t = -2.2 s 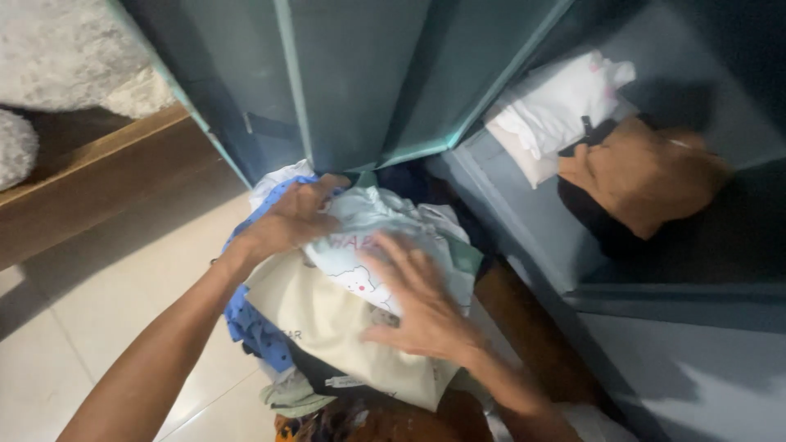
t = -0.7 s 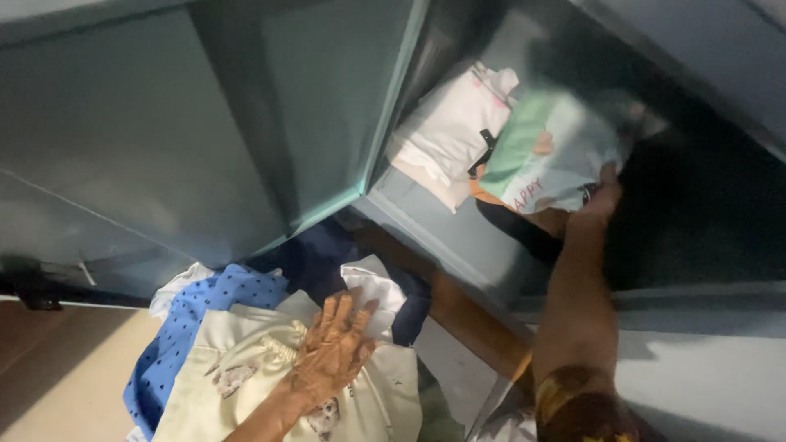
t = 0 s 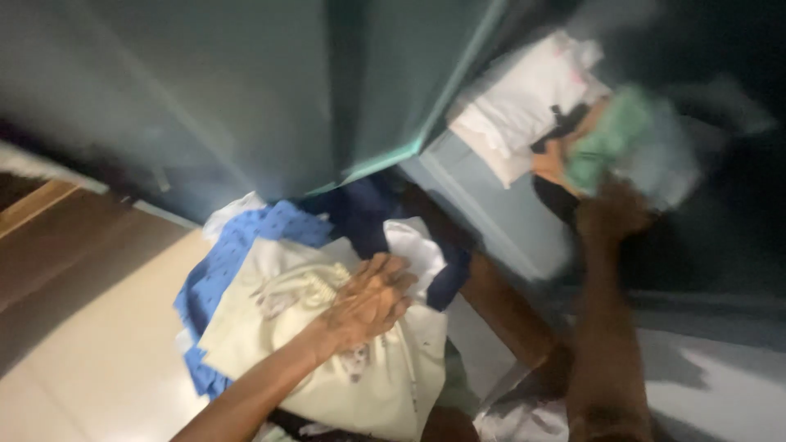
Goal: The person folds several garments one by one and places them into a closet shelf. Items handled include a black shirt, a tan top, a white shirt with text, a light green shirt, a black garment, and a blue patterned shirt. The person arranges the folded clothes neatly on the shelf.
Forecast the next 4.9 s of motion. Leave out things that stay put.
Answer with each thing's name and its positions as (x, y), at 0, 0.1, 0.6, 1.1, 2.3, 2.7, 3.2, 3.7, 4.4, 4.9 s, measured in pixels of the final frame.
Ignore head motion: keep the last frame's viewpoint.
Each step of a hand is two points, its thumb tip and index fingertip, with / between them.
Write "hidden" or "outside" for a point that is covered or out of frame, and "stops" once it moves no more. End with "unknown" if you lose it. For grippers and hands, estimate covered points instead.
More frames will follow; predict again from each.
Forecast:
light green and pale blue HAPPY shirt: (632, 147) (575, 122) stops
cream bear-print shorts: (325, 344) (325, 344) (338, 350) (340, 336) (526, 248) (661, 128) (629, 154) (636, 165) (569, 187) (569, 187)
left hand: (413, 303)/(413, 286) (410, 301)/(410, 289) (300, 295)/(292, 261) (282, 299)/(294, 260) (388, 235)/(381, 193) (377, 253)/(373, 216) (377, 253)/(381, 225) (376, 259)/(387, 251) (275, 294)/(268, 271) (307, 305)/(309, 288)
right hand: (575, 187)/(600, 182) (587, 189)/(609, 182) (401, 272)/(390, 238) (338, 288)/(341, 240) (548, 260)/(540, 231) (730, 125)/(731, 102) (680, 148)/(717, 155) (581, 166)/(618, 146) (322, 304)/(321, 251) (366, 307)/(375, 277)

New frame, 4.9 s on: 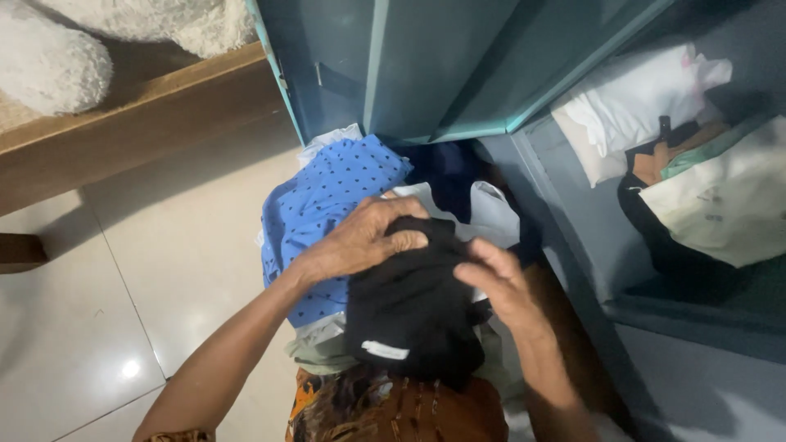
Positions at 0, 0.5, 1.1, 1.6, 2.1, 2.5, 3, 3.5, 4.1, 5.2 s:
black garment with white tag: (411, 301) (431, 281) (439, 286) (438, 280) (433, 275) (444, 253) (479, 242) (452, 256) (472, 251) (473, 254)
blue patterned shirt: (322, 203) (334, 218) (415, 183) (407, 192) (380, 193) (377, 188) (361, 199) stops
left hand: (427, 245)/(426, 231) (356, 252)/(326, 187) (423, 205)/(428, 179) (406, 196)/(413, 175) (360, 221)/(382, 189) (365, 220)/(388, 188) (507, 297)/(482, 224) (430, 242)/(435, 238) (424, 215)/(434, 195) (414, 229)/(432, 206)
right hand: (450, 269)/(460, 245) (469, 232)/(471, 226) (470, 267)/(503, 230) (450, 307)/(439, 287) (430, 338)/(432, 293) (455, 307)/(456, 283) (510, 268)/(508, 229) (552, 241)/(544, 210) (527, 242)/(551, 217) (523, 240)/(539, 219)

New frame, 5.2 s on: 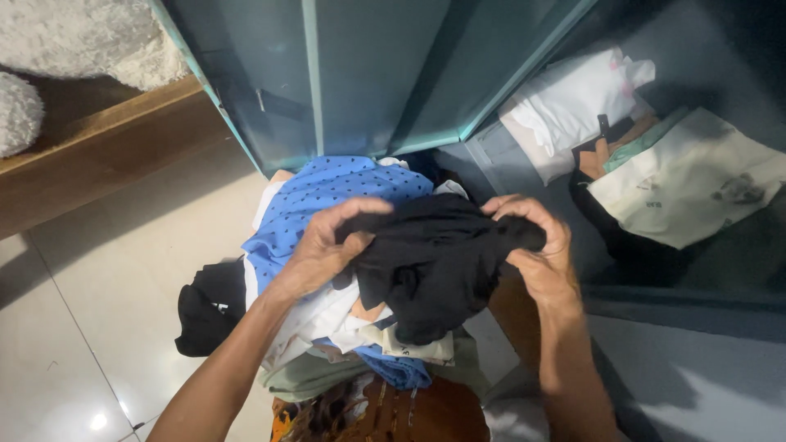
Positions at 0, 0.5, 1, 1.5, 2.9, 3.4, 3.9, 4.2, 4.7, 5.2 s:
black garment with white tag: (436, 260) (472, 262) (472, 276) (508, 292) (591, 107) (583, 99) stops
black strappy top with white lettering: (210, 309) (210, 309) (210, 309) (210, 309) (210, 309) (210, 309) (210, 309) (226, 294) (232, 300) (137, 233)
left hand: (377, 241)/(392, 218) (477, 291)/(459, 198) (436, 278)/(439, 278) (490, 230)/(495, 215) (438, 248)/(441, 253) (445, 252)/(450, 251) (346, 214)/(361, 206) (244, 274)/(187, 257) (231, 311)/(219, 304) (156, 291)/(157, 283)
right hand: (481, 243)/(495, 221) (483, 237)/(480, 192) (519, 285)/(513, 252) (538, 295)/(532, 300) (591, 141)/(588, 129) (575, 129)/(599, 118) (587, 156)/(575, 168) (557, 203)/(554, 194) (517, 235)/(516, 223) (518, 231)/(517, 216)

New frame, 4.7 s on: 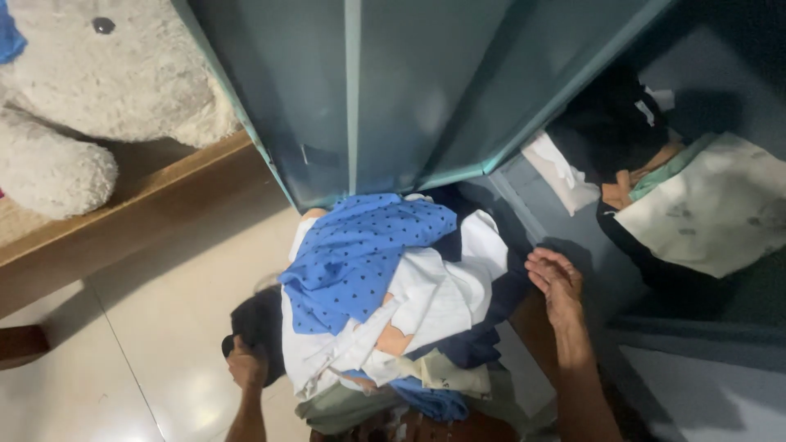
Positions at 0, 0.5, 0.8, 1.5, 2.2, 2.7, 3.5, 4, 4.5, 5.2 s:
black strappy top with white lettering: (258, 331) (180, 281) (491, 295) (491, 276) (491, 293) (533, 268) (494, 291) (541, 282) (665, 77) (606, 123)
left hand: (257, 343)/(245, 336) (197, 335)/(197, 327) (436, 294)/(446, 272) (472, 246)/(480, 225) (479, 274)/(496, 238) (513, 265)/(502, 161) (490, 252)/(491, 239) (503, 258)/(520, 229) (453, 246)/(464, 242) (476, 276)/(476, 272)
right hand: (540, 264)/(539, 252) (542, 262)/(539, 247) (545, 275)/(534, 254) (571, 284)/(517, 249) (500, 260)/(502, 247) (509, 263)/(511, 237) (567, 283)/(557, 238) (541, 286)/(541, 261) (645, 105)/(639, 110) (575, 165)/(584, 156)

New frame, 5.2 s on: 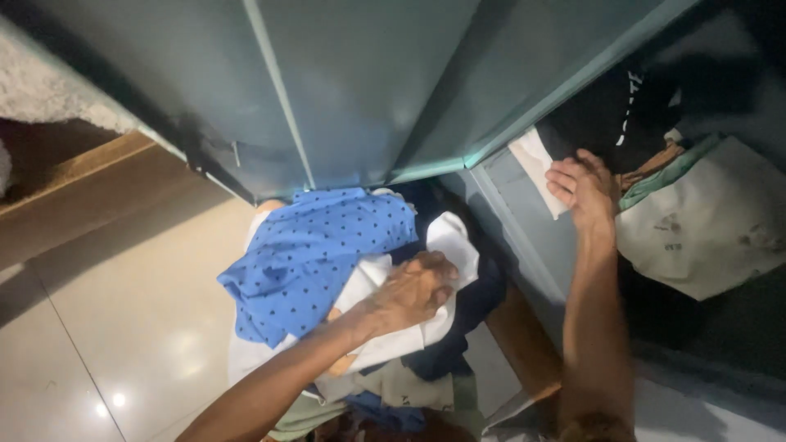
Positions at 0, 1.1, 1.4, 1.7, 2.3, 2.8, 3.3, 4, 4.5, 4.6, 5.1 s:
blue patterned shirt: (313, 258) (402, 257) (417, 255) (487, 249) (473, 289) (403, 292) (373, 339) (371, 376) (355, 407) (351, 415) (386, 345)
white shirt with orange bears: (375, 325) (375, 325) (303, 306) (312, 321) outside stops
left hand: (448, 290)/(449, 283) (328, 338)/(296, 265) (305, 325)/(300, 285) (359, 303)/(361, 273) (423, 344)/(400, 270) (343, 246)/(336, 223) (280, 256)/(274, 249) (265, 304)/(270, 331) (385, 334)/(374, 224) (427, 302)/(420, 271) (418, 208)/(424, 212)
right hand: (569, 163)/(580, 152) (440, 285)/(442, 262) (457, 285)/(461, 270) (503, 287)/(517, 261) (462, 318)/(479, 278) (476, 310)/(489, 283) (426, 438)/(409, 419) (397, 269)/(409, 259) (433, 246)/(437, 220) (403, 261)/(416, 219) (486, 277)/(492, 271)

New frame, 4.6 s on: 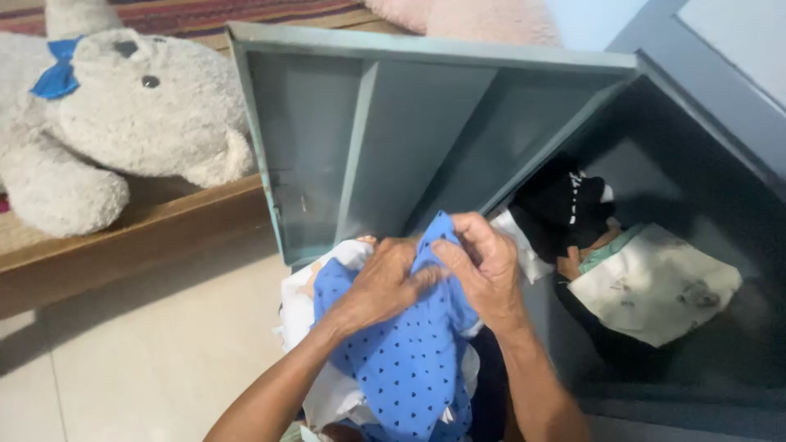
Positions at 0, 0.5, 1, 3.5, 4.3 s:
blue patterned shirt: (405, 338) (417, 308) (439, 342) (574, 325) (378, 340)
left hand: (446, 277)/(438, 264) (440, 216)/(441, 222) (485, 275)/(485, 242) (464, 396)/(479, 406) (276, 378)/(264, 346)
right hand: (430, 251)/(437, 225) (479, 283)/(483, 280) (472, 260)/(483, 279) (614, 99)/(631, 99) (339, 355)/(324, 323)

